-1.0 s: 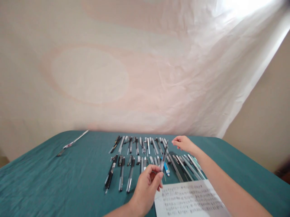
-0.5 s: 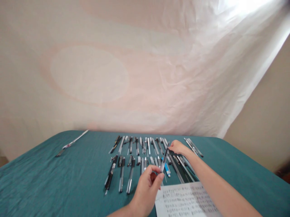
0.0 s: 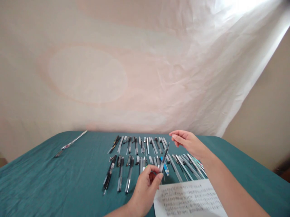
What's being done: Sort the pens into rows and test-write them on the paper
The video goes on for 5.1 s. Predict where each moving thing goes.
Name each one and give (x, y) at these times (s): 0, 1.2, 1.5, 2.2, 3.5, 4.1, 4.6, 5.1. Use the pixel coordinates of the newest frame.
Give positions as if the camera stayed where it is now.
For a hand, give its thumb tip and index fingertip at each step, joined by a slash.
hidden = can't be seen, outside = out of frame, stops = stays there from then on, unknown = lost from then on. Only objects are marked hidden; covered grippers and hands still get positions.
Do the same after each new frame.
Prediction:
clear pen tip piece: hidden hidden (167, 140) (176, 133) (175, 142) (170, 146) stops
right hand: (174, 136)/(169, 135) (170, 138)/(170, 140) (165, 140)/(166, 142) (176, 133)/(174, 133) (173, 149)/(175, 148) (168, 151)/(166, 152) (165, 152)/(166, 154) (171, 144)/(165, 144)

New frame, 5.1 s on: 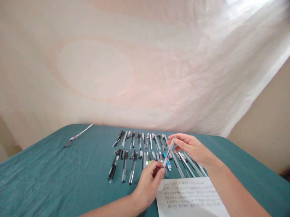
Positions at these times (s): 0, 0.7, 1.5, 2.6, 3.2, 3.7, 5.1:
clear gel pen: (168, 154) (169, 155) (170, 159) (168, 156) (167, 156) (170, 159) (172, 167)
clear pen tip piece: (173, 142) (174, 144) (175, 147) (173, 144) (170, 146) (172, 147) (168, 148)
left hand: (164, 170)/(166, 170) (164, 171)/(167, 172) (165, 172)/(166, 173) (165, 172)/(166, 173) (165, 173)/(164, 175) (169, 179)/(168, 179) (176, 198)/(182, 186)
right hand: (176, 140)/(169, 139) (178, 140)/(174, 142) (177, 140)/(176, 144) (177, 140)/(169, 141) (172, 142)/(168, 143) (174, 143)/(167, 146) (167, 145)/(166, 152)

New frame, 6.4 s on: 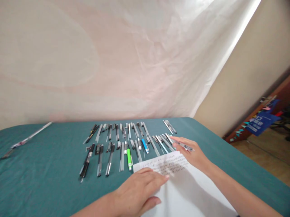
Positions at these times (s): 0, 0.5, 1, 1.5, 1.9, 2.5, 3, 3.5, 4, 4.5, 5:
clear gel pen: (184, 146) (205, 156) (209, 158) (208, 159) (208, 158) (207, 158) (210, 157) (161, 174) (149, 167) (147, 166) hidden
left hand: (159, 205)/(170, 181) (161, 199)/(168, 190) (160, 196)/(167, 188) unknown
right hand: (176, 146)/(171, 139) (192, 156)/(192, 159) (195, 159)/(196, 163) (194, 160)/(196, 164) (194, 160)/(196, 164) (195, 160)/(197, 164) (195, 157)/(196, 162) (154, 157)/(154, 157) (145, 152)/(140, 147) (141, 155)/(143, 158) unknown

